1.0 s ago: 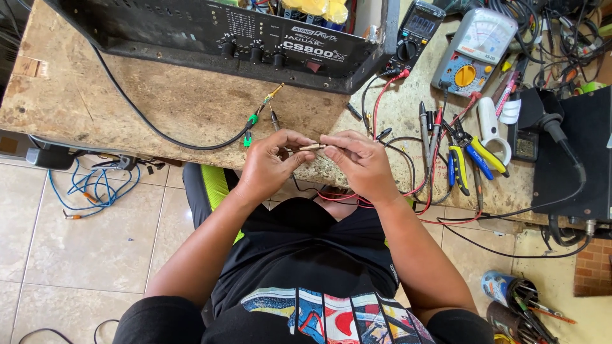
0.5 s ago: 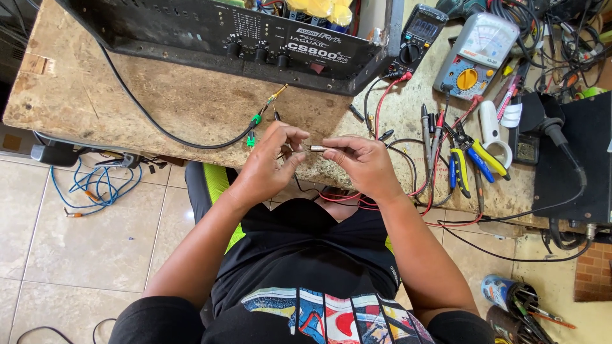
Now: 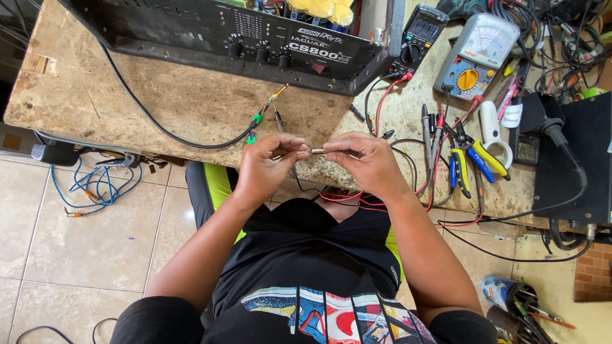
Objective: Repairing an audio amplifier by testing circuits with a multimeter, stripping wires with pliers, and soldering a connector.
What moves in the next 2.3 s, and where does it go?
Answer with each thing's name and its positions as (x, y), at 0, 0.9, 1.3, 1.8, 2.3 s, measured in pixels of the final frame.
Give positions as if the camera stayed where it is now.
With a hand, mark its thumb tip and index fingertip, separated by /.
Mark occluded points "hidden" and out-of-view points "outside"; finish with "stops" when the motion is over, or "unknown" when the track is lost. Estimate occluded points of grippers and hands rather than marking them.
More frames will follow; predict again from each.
left hand: (307, 154)/(304, 143) (307, 157)/(311, 148) (301, 156)/(305, 151) (305, 156)/(305, 153) (297, 162)/(308, 145)

